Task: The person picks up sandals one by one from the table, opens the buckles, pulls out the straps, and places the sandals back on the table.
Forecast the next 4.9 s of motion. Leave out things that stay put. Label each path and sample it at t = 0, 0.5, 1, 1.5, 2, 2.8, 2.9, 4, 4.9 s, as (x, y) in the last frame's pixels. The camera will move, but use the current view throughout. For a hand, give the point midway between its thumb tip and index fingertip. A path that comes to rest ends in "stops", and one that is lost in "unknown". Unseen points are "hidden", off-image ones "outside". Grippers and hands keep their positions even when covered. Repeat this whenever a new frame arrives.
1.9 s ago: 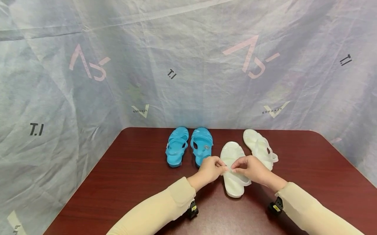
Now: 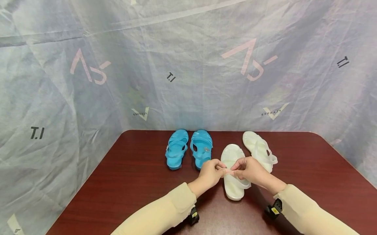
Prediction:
left hand: (228, 170) (228, 170) (225, 169) (225, 170) (224, 170) (219, 173) (220, 176) (224, 184) (226, 184)
right hand: (232, 174) (233, 174) (239, 173) (241, 173) (251, 169) (249, 167) (247, 169) (240, 182) (239, 184)

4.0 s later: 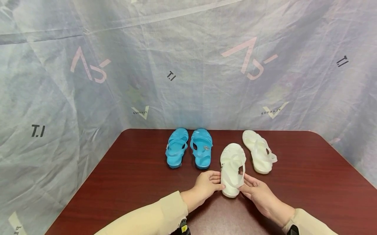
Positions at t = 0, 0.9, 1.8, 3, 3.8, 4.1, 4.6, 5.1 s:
white jelly sandal: (232, 170) (232, 170) (231, 166) (231, 163) (231, 160) (231, 158) stops
left hand: (224, 182) (226, 182) (226, 178) (226, 174) (226, 171) (226, 170) (225, 168) (226, 166)
right hand: (239, 180) (239, 182) (239, 178) (238, 173) (238, 170) (237, 169) (237, 167) (237, 165)

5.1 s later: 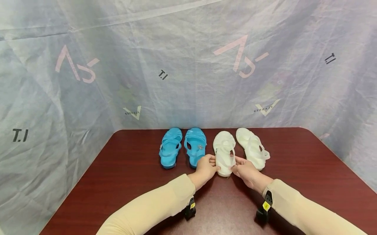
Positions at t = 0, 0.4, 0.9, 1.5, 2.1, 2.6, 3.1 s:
left hand: (220, 164) (219, 162) (218, 158) (217, 157) (215, 156) (215, 154) (221, 148)
right hand: (231, 163) (230, 161) (229, 157) (228, 156) (229, 156) (234, 147) (236, 143)

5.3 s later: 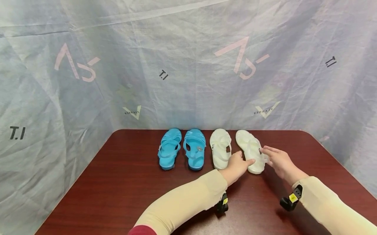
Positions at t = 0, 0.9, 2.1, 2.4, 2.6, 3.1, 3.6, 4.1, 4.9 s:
white jelly sandal: (251, 151) (251, 151) (252, 156) (253, 158) (253, 159) (255, 162) (255, 165) (257, 167) (257, 171)
left hand: (250, 156) (253, 162) (254, 170) (254, 172) (254, 173) (255, 176) (256, 179) (256, 182) (257, 187)

